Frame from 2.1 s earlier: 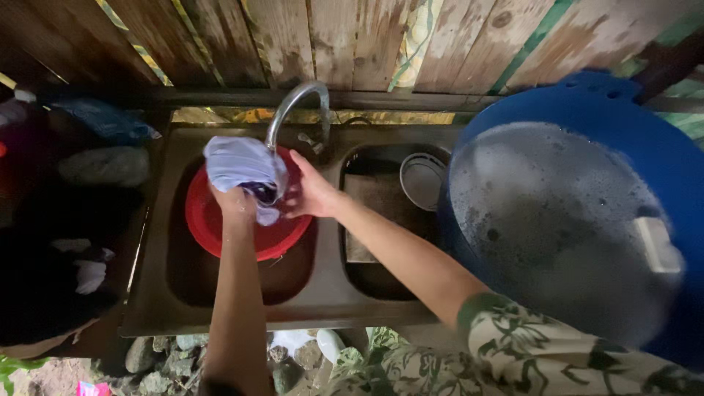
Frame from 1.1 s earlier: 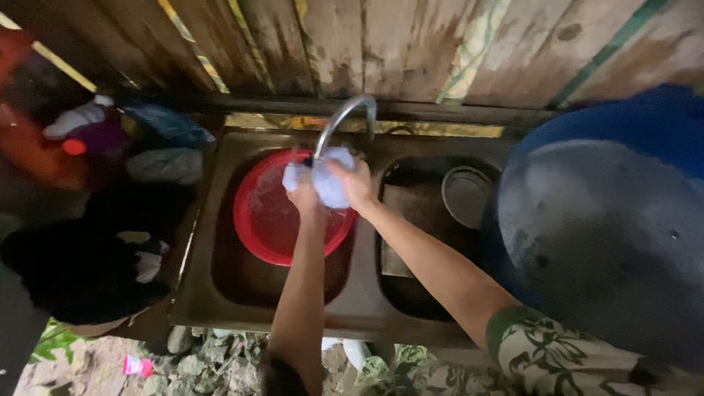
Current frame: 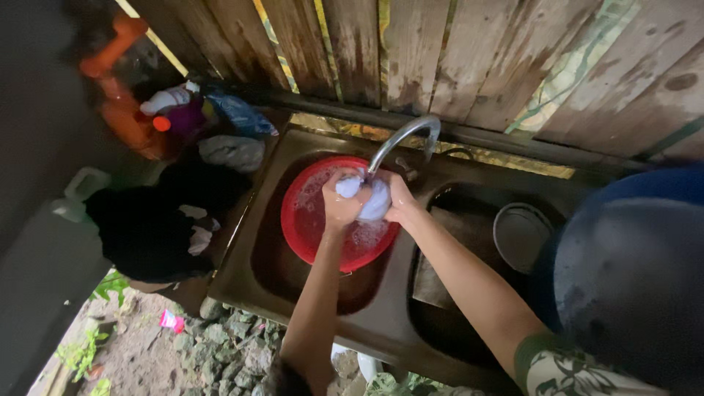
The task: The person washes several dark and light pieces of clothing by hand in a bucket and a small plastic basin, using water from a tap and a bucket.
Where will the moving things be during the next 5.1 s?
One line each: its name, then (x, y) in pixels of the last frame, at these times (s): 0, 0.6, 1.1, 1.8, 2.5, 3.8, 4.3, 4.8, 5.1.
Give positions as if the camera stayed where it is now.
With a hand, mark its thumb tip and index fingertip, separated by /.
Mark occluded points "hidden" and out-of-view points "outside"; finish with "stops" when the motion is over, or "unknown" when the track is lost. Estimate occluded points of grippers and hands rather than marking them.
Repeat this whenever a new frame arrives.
light lavender garment: (367, 196) (362, 189) (368, 196) (401, 192) (386, 197) (340, 215) (188, 179) (149, 170) (156, 196)
left hand: (367, 188)/(360, 174) (353, 181)/(348, 173) (369, 198)/(368, 180) (402, 171)/(396, 159) (377, 165)/(394, 185) (328, 207)/(322, 198) (168, 188)/(160, 176) (117, 166)/(60, 156) (129, 194)/(87, 188)
right hand: (374, 168)/(366, 174) (368, 185)/(371, 183) (378, 180)/(360, 186) (428, 179)/(417, 175) (382, 205)/(389, 197) (357, 190)/(337, 196) (224, 156)/(190, 175) (177, 168)/(163, 174) (180, 196)/(183, 194)

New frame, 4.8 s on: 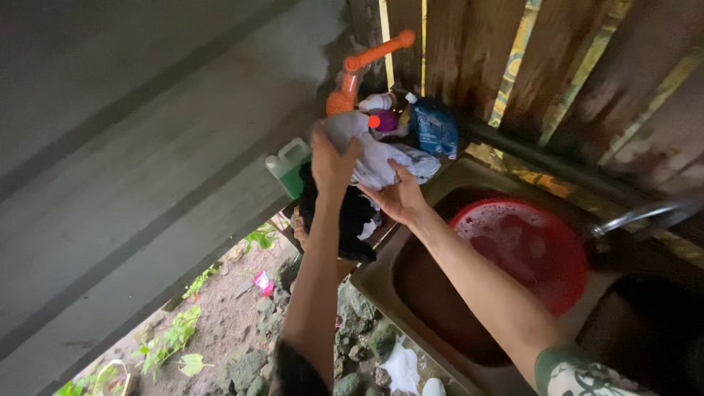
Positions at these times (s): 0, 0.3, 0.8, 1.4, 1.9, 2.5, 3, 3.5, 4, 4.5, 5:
light lavender garment: (368, 152) (348, 172) (325, 172) (334, 180) (327, 172) (327, 172) hidden hidden hidden hidden hidden
left hand: (357, 140)/(323, 116) (335, 163)/(308, 145) (305, 163)/(281, 144) (312, 172)/(288, 161) (303, 204)/(282, 197) outside/(263, 391) outside outside outside outside outside
right hand: (391, 159)/(371, 158) (369, 181)/(363, 179) (356, 179)/(344, 183) (369, 201)/(371, 206) (400, 225)/(406, 208) (379, 368)/(373, 342) outside outside outside outside outside

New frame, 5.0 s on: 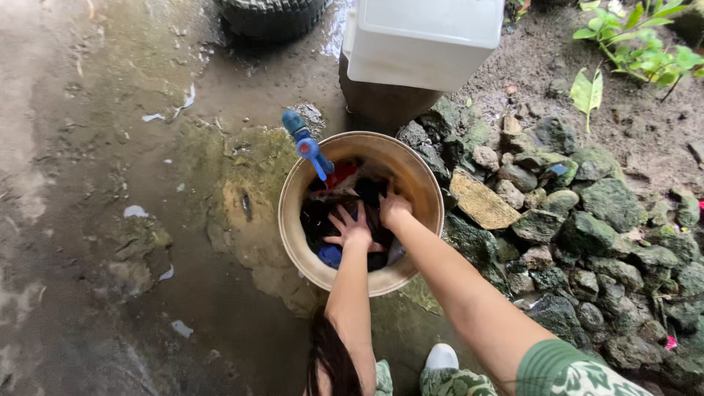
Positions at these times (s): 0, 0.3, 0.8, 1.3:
left hand: (383, 251)/(358, 200) (386, 221)/(366, 183) (394, 257)/(373, 216) (413, 293)/(386, 242)
right hand: (385, 211)/(381, 189) (386, 194)/(385, 186) (401, 208)/(395, 200) (474, 301)/(465, 295)

